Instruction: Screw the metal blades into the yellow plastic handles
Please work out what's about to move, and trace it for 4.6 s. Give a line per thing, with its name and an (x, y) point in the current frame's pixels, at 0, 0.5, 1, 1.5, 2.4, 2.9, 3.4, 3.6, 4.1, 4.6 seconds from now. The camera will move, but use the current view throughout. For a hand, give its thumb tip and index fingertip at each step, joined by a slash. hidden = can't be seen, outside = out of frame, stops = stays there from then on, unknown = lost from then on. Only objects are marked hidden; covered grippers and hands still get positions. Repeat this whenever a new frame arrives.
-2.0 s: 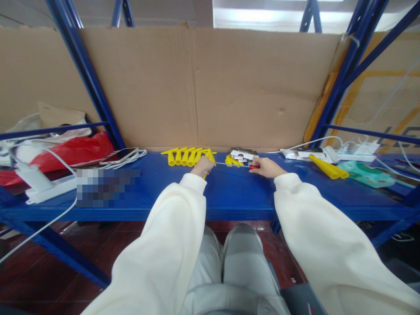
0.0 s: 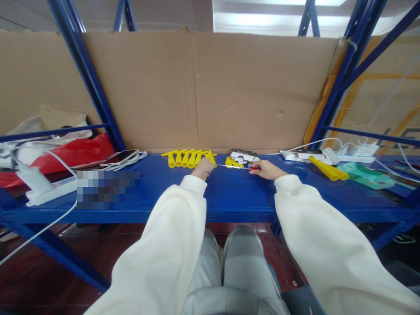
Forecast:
red-handled screwdriver: (245, 169) (258, 168) (264, 170) stops
left hand: (213, 167)/(215, 168) (212, 166)/(214, 167) (212, 166)/(212, 167) (213, 167)/(213, 167) (222, 168)/(225, 159) (222, 167)/(226, 161) stops
right hand: (249, 171)/(252, 172) (262, 172)/(264, 169) (275, 173)/(271, 171) (270, 170)/(264, 166) (263, 166)/(257, 166) (251, 164)/(248, 165) stops

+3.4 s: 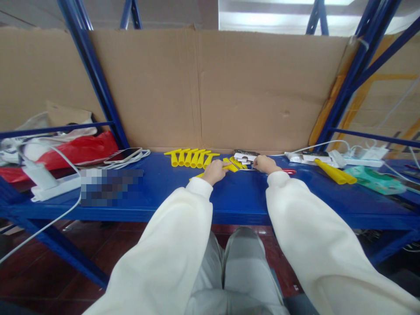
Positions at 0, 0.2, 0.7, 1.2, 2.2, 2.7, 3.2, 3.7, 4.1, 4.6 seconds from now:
right hand: (256, 166)/(253, 167) (256, 166)/(253, 166) (256, 166)/(253, 167) (255, 166)/(253, 167) (232, 167)/(236, 168) (234, 168)/(236, 170) (235, 169)/(236, 172) (235, 171)/(236, 172) (234, 165)/(237, 163) (235, 163)/(238, 164)

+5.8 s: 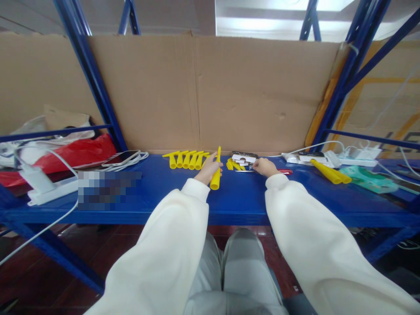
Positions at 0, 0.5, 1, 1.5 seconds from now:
yellow plastic T-shaped handle: (217, 171) (218, 171) (223, 173) (225, 176)
left hand: (222, 165)/(218, 152) (224, 166)/(219, 152) (232, 168)/(230, 155) (235, 172)/(235, 160)

